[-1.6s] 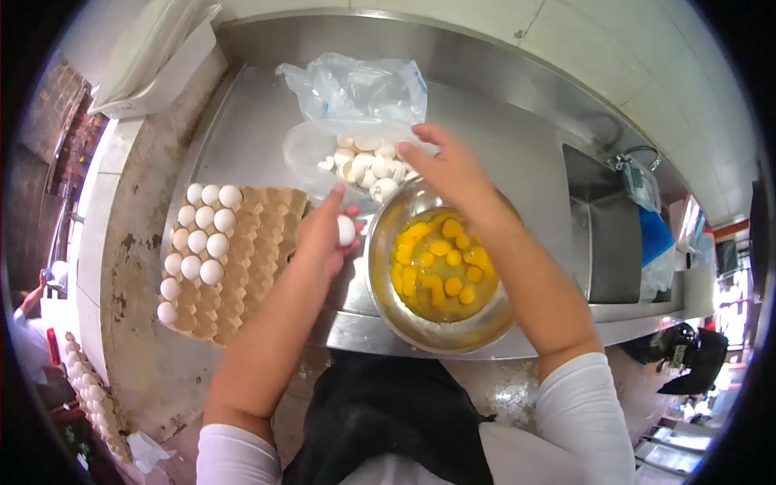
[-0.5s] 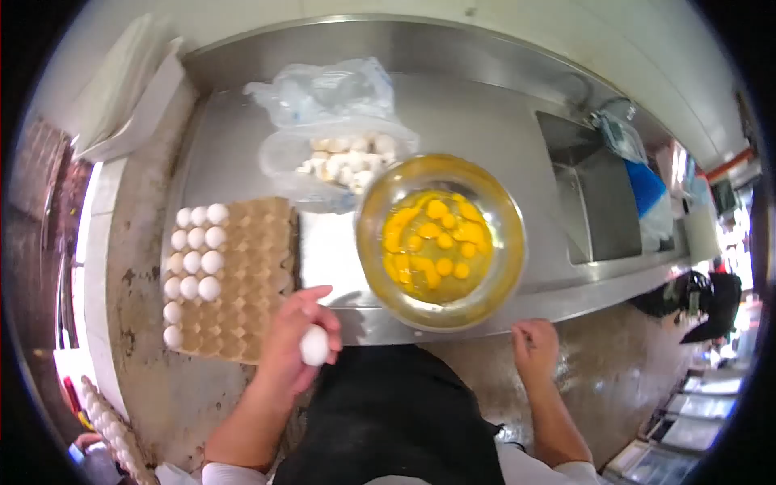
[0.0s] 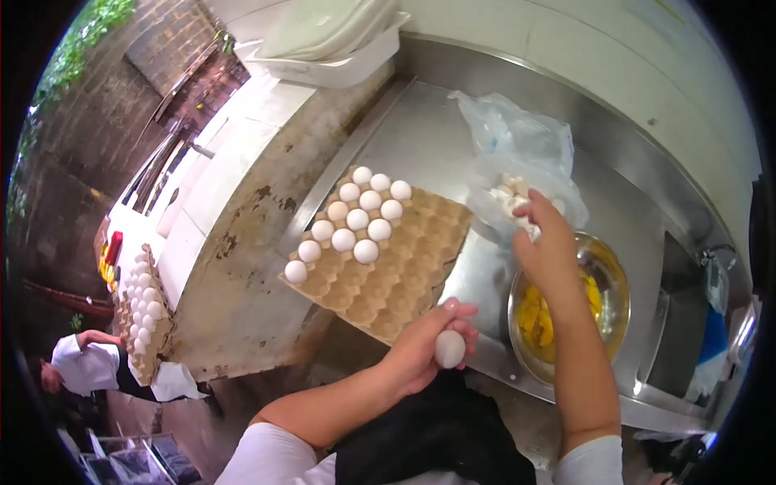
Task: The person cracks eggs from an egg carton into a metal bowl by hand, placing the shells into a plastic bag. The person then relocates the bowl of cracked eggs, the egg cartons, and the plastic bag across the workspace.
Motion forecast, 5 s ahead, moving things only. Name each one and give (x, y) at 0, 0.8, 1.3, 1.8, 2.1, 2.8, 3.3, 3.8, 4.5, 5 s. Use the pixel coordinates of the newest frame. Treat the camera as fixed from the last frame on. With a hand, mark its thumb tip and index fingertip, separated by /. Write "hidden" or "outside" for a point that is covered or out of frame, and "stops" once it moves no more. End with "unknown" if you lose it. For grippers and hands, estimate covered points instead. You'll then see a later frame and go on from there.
white egg: (450, 349) (584, 427) (582, 412) (589, 375) (592, 358) (594, 334) (608, 328) (577, 245) hidden hidden
left hand: (448, 300)/(474, 310) (526, 359)/(532, 353) (537, 360)/(539, 352) (585, 384)/(600, 362) (594, 367)/(603, 348) (591, 340)/(600, 322) (591, 328)/(606, 312) (543, 237)/(526, 223) (479, 197)/(481, 203) (491, 286)/(490, 274)
right hand: (530, 229)/(523, 207) (575, 429)/(598, 423) (572, 413)/(595, 407) (604, 371)/(582, 358) (604, 353)/(587, 345) (608, 327)/(590, 327) (615, 325)/(613, 320) (582, 236)/(566, 236) (586, 181)/(583, 191) (590, 217)/(595, 214)

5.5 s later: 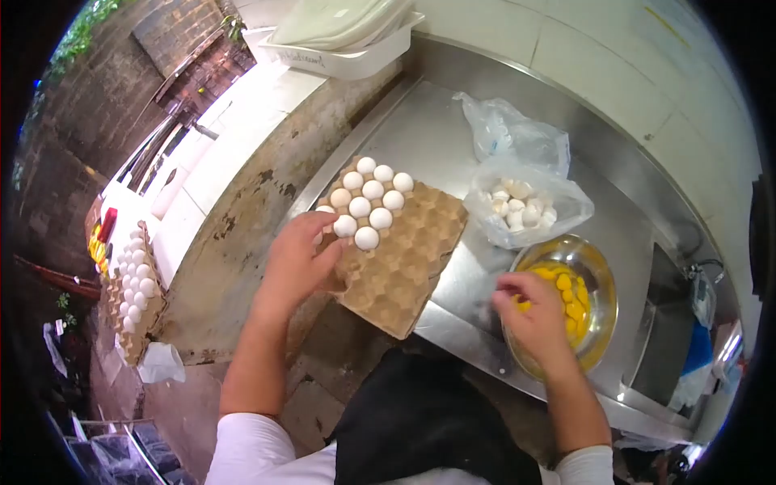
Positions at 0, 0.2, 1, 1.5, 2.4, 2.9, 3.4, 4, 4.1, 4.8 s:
cardboard egg tray with fourteen eggs: (386, 245) (386, 245) (386, 245) (386, 245) (370, 244) (385, 242) (384, 259) (316, 333) (265, 347) (84, 354)
left hand: (338, 236)/(326, 214) (313, 245)/(308, 220) (339, 238)/(350, 221) (341, 236)/(349, 217) (304, 198)/(298, 193) (319, 193)/(333, 210) (302, 241)/(314, 248) (209, 353)/(229, 342) (168, 376)/(184, 354) (64, 375)/(72, 366)
right hand: (498, 296)/(503, 281) (416, 298)/(420, 282) (370, 243)/(372, 226) (360, 247)/(375, 223) (360, 253)/(375, 221) (455, 261)/(443, 269) (436, 278)/(427, 268) (401, 366)/(384, 335) (348, 377)/(337, 340) (67, 346)/(76, 336)

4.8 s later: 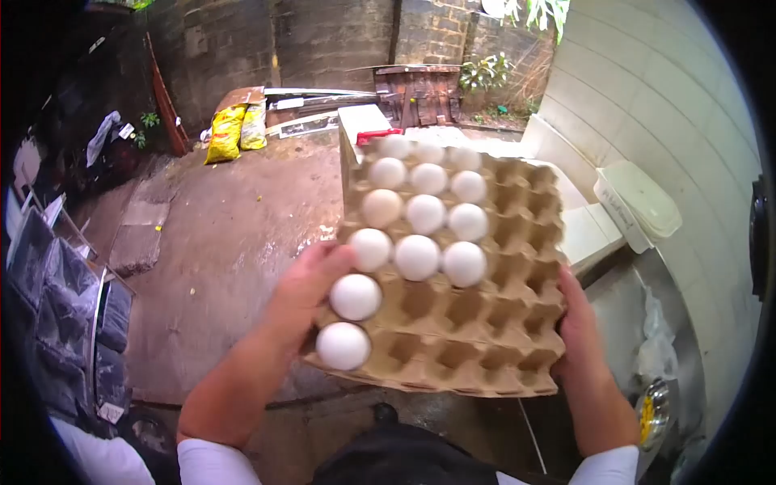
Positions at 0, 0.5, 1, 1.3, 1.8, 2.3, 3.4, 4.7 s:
cardboard egg tray with fourteen eggs: (439, 267) (252, 170) (242, 125) (285, 99) (349, 104) (364, 115) (372, 111) (372, 111)
left hand: (347, 243)/(363, 246) (176, 183)/(194, 186) (199, 120)/(210, 127) (249, 87)/(259, 94) (337, 86)/(342, 92) (359, 95)/(361, 103) (317, 89)/(352, 96) (632, 365)/(639, 349)
right hand: (562, 265)/(526, 257) (301, 153)/(299, 162) (283, 123)/(283, 130) (316, 104)/(317, 110) (366, 107)/(371, 115) (373, 117)/(379, 131) (285, 167)/(329, 154) (591, 450)/(592, 445)

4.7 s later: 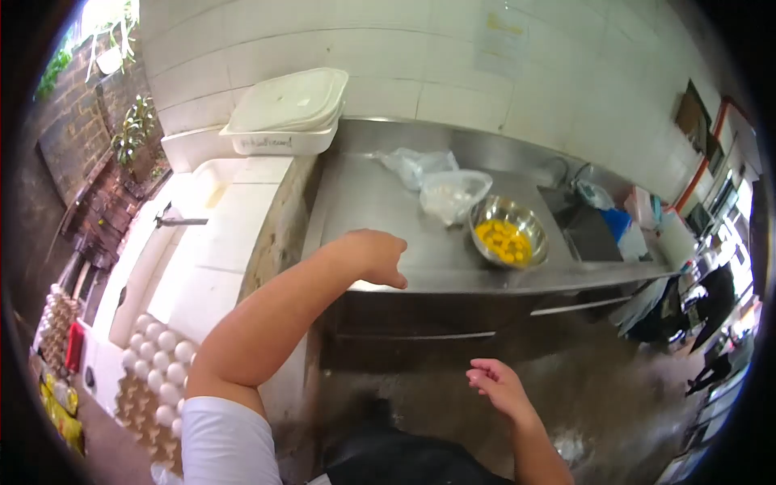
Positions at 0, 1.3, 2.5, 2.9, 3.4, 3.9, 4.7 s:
metal bowl of cracked eggs: (508, 234) (508, 234) (508, 234) (508, 234) (505, 241) (503, 236) (326, 257)
empty clear plastic bag with blue print: (417, 165) (379, 136) (141, 381) (147, 378) stops
left hand: (401, 283)/(394, 252) (394, 149)/(373, 149) (123, 417)/(107, 416) (178, 433)/(203, 356) (434, 263)/(427, 270) (479, 245)/(475, 249) outside
right hand: (473, 371)/(471, 359) (402, 155)/(400, 152) (165, 412)/(128, 377) (241, 269)/(235, 242) (542, 224)/(548, 230) (541, 256)/(539, 256) (424, 294)/(405, 292)

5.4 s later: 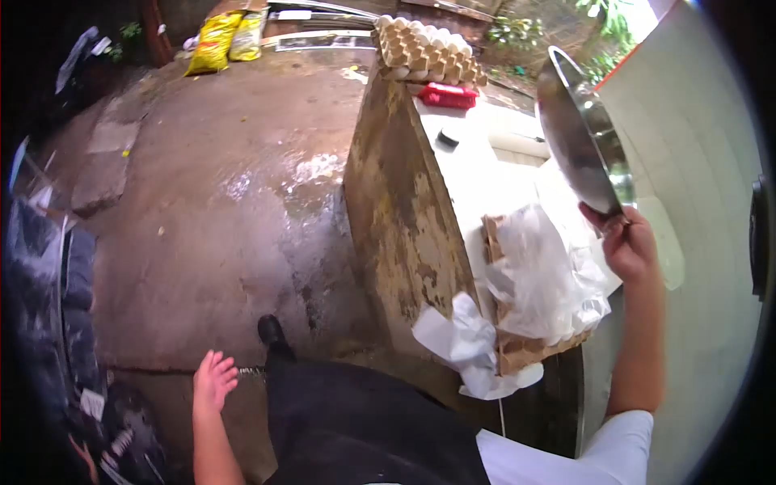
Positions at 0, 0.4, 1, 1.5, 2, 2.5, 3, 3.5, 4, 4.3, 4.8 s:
metal bowl of cracked eggs: (584, 133) (519, 30) (493, 9) (484, 9) (484, 13) (474, 40) (481, 73) (494, 93) (496, 98) (492, 98) (482, 93)
left hand: (208, 350)/(221, 351) (157, 229)/(168, 243) (187, 160)/(191, 174) (310, 20)/(310, 27) (339, 57)/(334, 60) (435, 53)/(432, 60) (443, 82)/(437, 88) (487, 87)/(487, 96) (487, 94)/(490, 101) (484, 94)/(487, 102) (477, 90)/(479, 100)
right hand: (616, 203)/(598, 198) (563, 83)/(547, 80) (514, 33)/(508, 39) (488, 22)/(488, 28) (473, 15)/(472, 19) (450, 48)/(449, 52) (455, 79)/(454, 86) (467, 96)/(464, 104) (468, 100)/(465, 105) (463, 99)/(461, 104) (454, 94)/(448, 99)

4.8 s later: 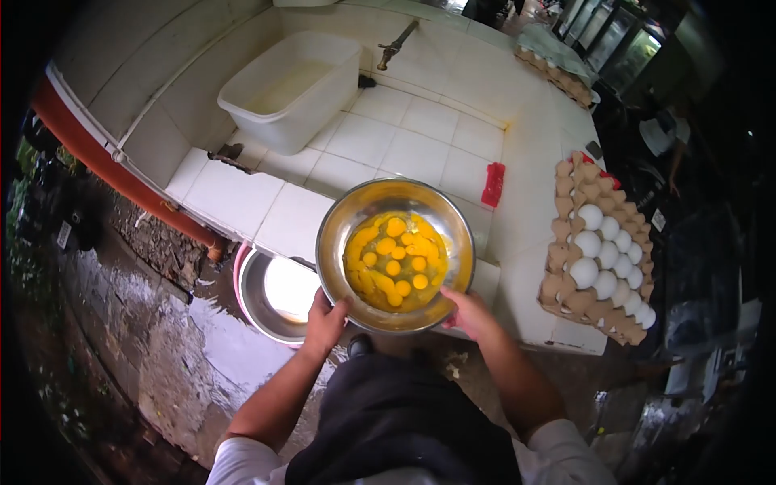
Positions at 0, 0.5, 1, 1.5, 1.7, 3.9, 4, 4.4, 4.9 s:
metal bowl of cracked eggs: (394, 256) (388, 273) stops
left hand: (349, 294)/(341, 281) (349, 340)/(338, 332) (471, 398)/(451, 387) (516, 382)/(498, 386) (539, 349)/(533, 348) unknown
right hand: (444, 283)/(437, 291) (488, 390)/(478, 380) (568, 406)/(564, 408) (630, 330)/(624, 326) (649, 285)/(642, 277) unknown

